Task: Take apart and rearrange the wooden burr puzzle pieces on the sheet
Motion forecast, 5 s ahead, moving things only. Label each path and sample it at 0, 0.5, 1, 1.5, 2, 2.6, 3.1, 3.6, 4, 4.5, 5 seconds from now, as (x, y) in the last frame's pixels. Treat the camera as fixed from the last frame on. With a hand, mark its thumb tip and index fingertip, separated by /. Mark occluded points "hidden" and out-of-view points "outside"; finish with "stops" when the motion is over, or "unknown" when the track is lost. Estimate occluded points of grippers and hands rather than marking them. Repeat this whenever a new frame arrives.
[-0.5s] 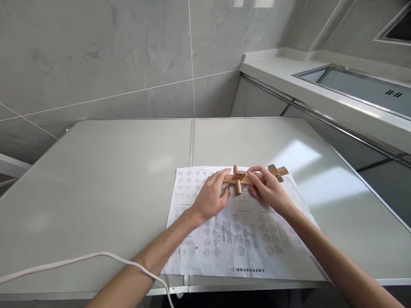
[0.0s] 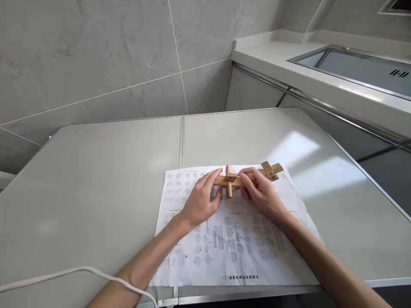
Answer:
wooden plank with notched slot: (229, 181) (226, 184) (226, 186) (226, 188) (226, 191) (226, 192) (236, 197) (237, 199) (243, 201) (253, 200) (237, 202)
wooden plank with oval slot: (229, 184) (227, 187) (227, 189) (228, 191) (228, 193) (229, 195) (231, 192) (230, 194) (230, 197) (228, 186) (208, 174)
wooden plank with notched slot: (232, 177) (230, 181) (230, 183) (230, 184) (231, 187) (231, 189) (243, 193) (244, 195) (234, 201) (228, 191) (216, 176)
left hand: (222, 189)/(225, 170) (233, 208)/(223, 165) (237, 208)/(224, 167) (240, 213)/(227, 170) (241, 216)/(229, 173) (240, 217)/(231, 177) (246, 222)/(235, 180) (236, 204)/(233, 196) (240, 209)/(232, 201) (231, 194)/(225, 187) (214, 175)/(207, 172)

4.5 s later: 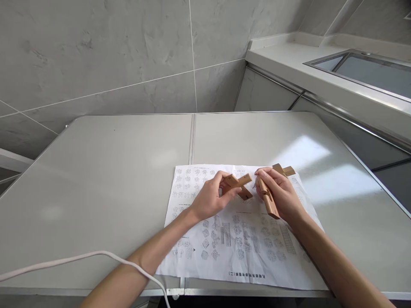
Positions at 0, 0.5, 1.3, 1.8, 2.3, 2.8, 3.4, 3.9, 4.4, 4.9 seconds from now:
wooden plank with notched slot: (268, 197) (250, 198) (238, 200) stops
wooden plank with oval slot: (239, 183) (220, 169) (219, 174) (219, 175) (219, 175) (220, 175) (225, 179) (229, 183) (230, 179) (228, 178)
wooden plank with notched slot: (240, 188) (228, 172) (232, 178) (232, 180) (232, 180) (232, 180) (234, 185) (241, 183) stops
left hand: (243, 190)/(236, 184) (227, 171)/(219, 168) (223, 166)/(229, 166) (225, 168)/(229, 168) (224, 167)/(229, 169) (225, 168)/(230, 168) (229, 172)/(235, 171) (230, 173)/(242, 175) (225, 171)/(239, 168) (224, 173)/(235, 167)
right hand: (260, 171)/(256, 178) (250, 176)/(248, 183) (242, 184)/(241, 179) (241, 186)/(239, 183) (241, 187)/(239, 182) (241, 187)/(239, 181) (240, 192)/(237, 189) (245, 187)/(240, 191) (250, 183)/(245, 191) (249, 182)/(245, 192)

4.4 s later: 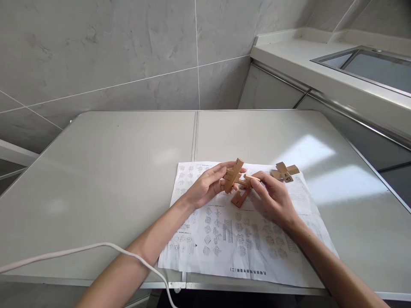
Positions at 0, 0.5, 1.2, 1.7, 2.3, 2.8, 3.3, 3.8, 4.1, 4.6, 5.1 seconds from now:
wooden plank with oval slot: (233, 175) (231, 175) (232, 177) (232, 179) (231, 179) (231, 177) (230, 178) (228, 176) (217, 171) (230, 176) (243, 183)
wooden plank with notched slot: (246, 179) (245, 179) (243, 180) (242, 182) (242, 184) (243, 184) (245, 185) (243, 185) (247, 187) (243, 193) (250, 195)
left hand: (228, 167)/(242, 164) (227, 170)/(238, 164) (229, 173)/(237, 166) (232, 176)/(237, 167) (232, 175)/(237, 168) (231, 173)/(238, 166) (232, 174)/(238, 166) (229, 173)/(235, 165) (218, 165)/(224, 161) (229, 172)/(235, 169) (239, 190)/(251, 182)
right hand: (253, 180)/(247, 188) (252, 179)/(248, 189) (252, 180)/(248, 189) (252, 179)/(250, 190) (250, 181)/(249, 190) (246, 186)/(246, 193) (247, 187)/(247, 194) (246, 187)/(250, 197) (248, 187)/(255, 198) (243, 193)/(247, 203) (250, 192)/(257, 204)

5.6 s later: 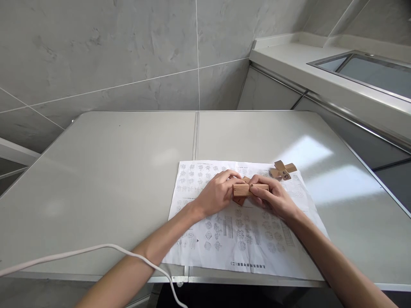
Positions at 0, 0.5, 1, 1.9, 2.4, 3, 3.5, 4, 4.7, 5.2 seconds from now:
wooden plank with notched slot: (241, 199) (241, 199) (241, 199) (241, 186) (242, 179) (235, 174) (233, 174) (236, 176) stops
wooden plank with oval slot: (236, 179) hidden hidden hidden (231, 176) (227, 168) hidden hidden hidden hidden
wooden plank with notched slot: (249, 190) (250, 188) (249, 188) (248, 188) (249, 186) (244, 188) (243, 187) (241, 192) (239, 195) (239, 195)
left hand: (238, 186)/(247, 187) (246, 197)/(252, 182) (240, 190)/(248, 178) (235, 185)/(241, 174) (239, 189)/(238, 189) (224, 180)/(238, 170) (226, 178)/(238, 170) (234, 179)/(241, 176) (238, 184)/(244, 177) (237, 185)/(244, 177)
right hand: (249, 187)/(255, 197) (250, 186)/(256, 196) (249, 186)/(253, 195) (247, 186)/(250, 193) (248, 184)/(251, 190) (244, 185)/(245, 192) (243, 184)/(245, 191) (241, 189)/(240, 191) (243, 187)/(241, 189) (243, 185)/(243, 188)

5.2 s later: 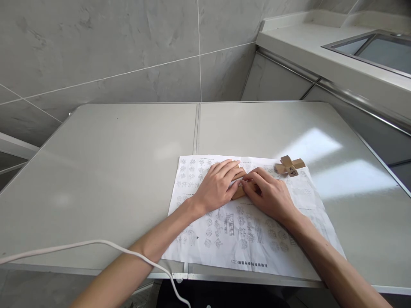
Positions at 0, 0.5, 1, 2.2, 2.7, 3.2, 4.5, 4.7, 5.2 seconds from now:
wooden plank with notched slot: (239, 175) (239, 175) (239, 175) (240, 176) (240, 177) (241, 177) (234, 168) (225, 160) (208, 154)
wooden plank with oval slot: hidden hidden hidden hidden hidden hidden (226, 159) (206, 161) (189, 158)
wooden plank with notched slot: (240, 192) (240, 192) (240, 193) (239, 191) (239, 192) (239, 192) (239, 174) (233, 166) (215, 158)
cross-shaped wooden block burr puzzle: (289, 166) (289, 166) (289, 166) (289, 166) (289, 166) (289, 166) (288, 160) (286, 158) (280, 158)
left hand: (238, 181)/(246, 172) (238, 182)/(247, 173) (240, 182)/(247, 173) (251, 193)/(250, 173) (250, 193)/(250, 173) (251, 198)/(250, 174) (237, 179)/(243, 167) (230, 173)/(235, 161) (213, 166)/(221, 155)
right hand: (245, 181)/(245, 184) (244, 181)/(246, 180) (246, 180)/(246, 182) (248, 178)/(247, 181) (247, 179)/(247, 182) (248, 178)/(248, 181) (268, 167)/(278, 154) (267, 168)/(275, 155) (270, 162)/(270, 158)

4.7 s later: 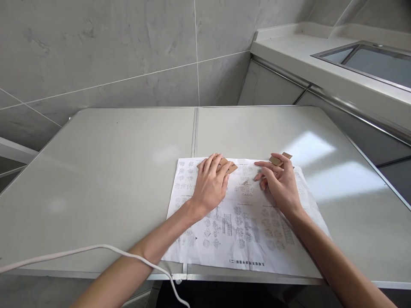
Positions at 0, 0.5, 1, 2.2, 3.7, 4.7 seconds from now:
wooden plank with notched slot: (223, 163) (205, 156) (197, 159) stops
wooden plank with oval slot: (204, 163) (187, 160) (189, 156) stops
wooden plank with notched slot: (230, 169) (212, 160) (205, 166) stops
cross-shaped wooden block burr puzzle: (280, 160) (274, 159) (259, 177) (247, 180) (241, 182) (236, 181)
left hand: (227, 175)/(232, 163) (211, 168)/(219, 157) (254, 193)/(251, 166) (254, 195)/(250, 161) (259, 205)/(250, 171) (254, 201)/(241, 168)
right hand: (262, 169)/(270, 158) (265, 164)/(265, 160) (279, 171)/(273, 186) (249, 189)/(242, 191) (241, 187)/(236, 181) (244, 182)/(240, 179)

